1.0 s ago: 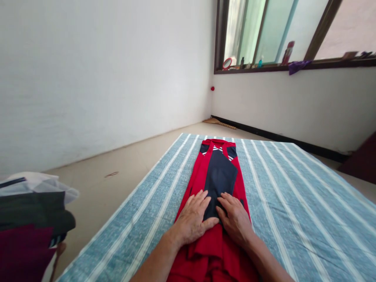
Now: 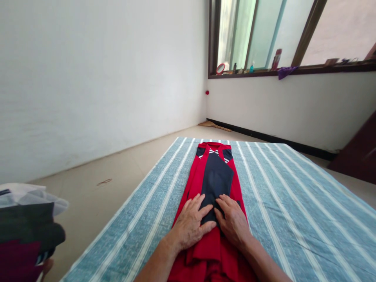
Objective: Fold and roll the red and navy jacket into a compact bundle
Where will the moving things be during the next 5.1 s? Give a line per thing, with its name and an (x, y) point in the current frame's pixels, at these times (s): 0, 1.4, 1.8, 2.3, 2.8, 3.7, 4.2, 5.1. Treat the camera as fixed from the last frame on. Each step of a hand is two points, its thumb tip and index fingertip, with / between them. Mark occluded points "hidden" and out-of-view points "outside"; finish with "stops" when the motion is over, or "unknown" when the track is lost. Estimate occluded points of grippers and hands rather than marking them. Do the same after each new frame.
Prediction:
left hand: (213, 226)/(213, 207) (219, 191)/(218, 181) stops
right hand: (218, 209)/(215, 201) (218, 206)/(214, 204) (232, 184)/(229, 182) (229, 181)/(229, 184) (220, 175)/(226, 178) (222, 177)/(225, 179) (226, 179)/(229, 171) (231, 179)/(229, 168)

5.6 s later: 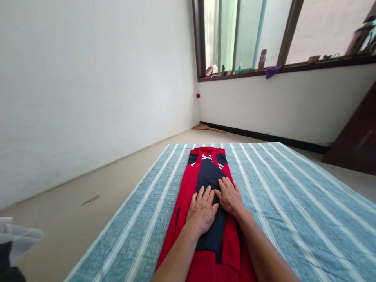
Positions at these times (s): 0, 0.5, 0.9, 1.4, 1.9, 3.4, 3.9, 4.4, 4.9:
left hand: (217, 204)/(215, 191) (217, 204)/(214, 192) (216, 204)/(213, 192) (215, 204)/(213, 191) (216, 204)/(213, 192) (224, 253)/(213, 222) (222, 255)/(215, 223) stops

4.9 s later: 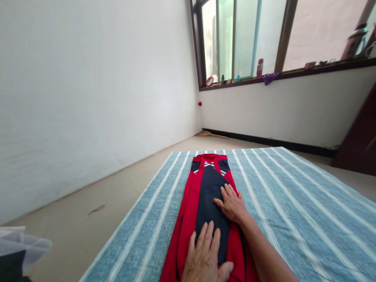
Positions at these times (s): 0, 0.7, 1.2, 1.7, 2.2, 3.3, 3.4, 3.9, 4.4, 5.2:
red and navy jacket: (209, 214) (209, 215) (209, 215) (209, 215) (209, 215) (209, 215) (209, 215) (210, 220) (209, 226) (209, 230)

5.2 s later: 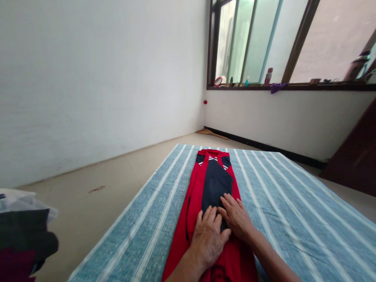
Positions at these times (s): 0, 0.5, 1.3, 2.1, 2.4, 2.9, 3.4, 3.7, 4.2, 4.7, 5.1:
red and navy jacket: (211, 209) (214, 208) (213, 207) (213, 207) (213, 207) (213, 207) (214, 214) (216, 218) (218, 224) stops
right hand: (219, 209)/(220, 198) (220, 210)/(219, 199) (220, 210)/(219, 199) (221, 209)/(219, 199) (220, 210)/(219, 199) (221, 209)/(219, 199) (221, 210)/(220, 200) (223, 212)/(221, 201) outside/(239, 267) outside/(239, 275) outside/(236, 261)

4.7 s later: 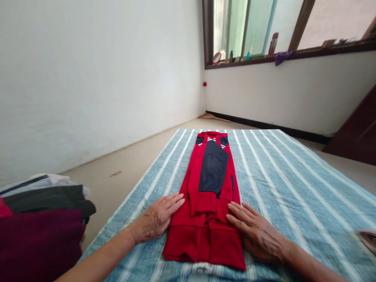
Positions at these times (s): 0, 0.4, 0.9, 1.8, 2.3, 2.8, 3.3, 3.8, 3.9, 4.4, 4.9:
red and navy jacket: (210, 188) (209, 188) (209, 189) (205, 157) (207, 157) (208, 158) (207, 159) stops
left hand: (168, 215)/(187, 201) (173, 214)/(186, 197) (183, 213)/(197, 199) (188, 155)/(192, 156) (193, 155)/(195, 155) (195, 157)/(196, 157) (194, 154)/(195, 156) (194, 154)/(194, 155) (194, 154)/(194, 156) (194, 149)/(194, 145) (203, 158)/(203, 153)
right hand: (245, 236)/(224, 219) (235, 227)/(222, 210) (231, 233)/(217, 210) (227, 157)/(219, 163) (222, 154)/(218, 156) (223, 157)/(220, 158) (223, 154)/(223, 152) (223, 154)/(225, 151) (223, 154)/(225, 152) (221, 150)/(220, 145) (215, 156)/(212, 152)

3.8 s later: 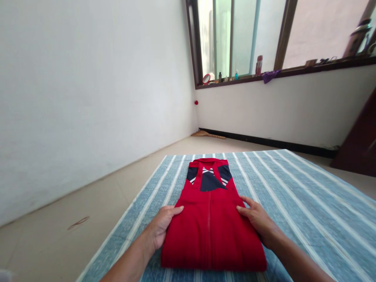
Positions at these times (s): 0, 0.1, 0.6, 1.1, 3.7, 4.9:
red and navy jacket: (210, 217) (211, 217) (211, 218) (211, 218) hidden (224, 262)
left hand: (188, 210)/(189, 211) (189, 212)/(189, 212) (187, 198)/(188, 189) (202, 212)/(202, 198) unknown
right hand: (235, 207)/(235, 196) (235, 207)/(235, 196) (231, 201)/(227, 189) (222, 210)/(216, 199) unknown

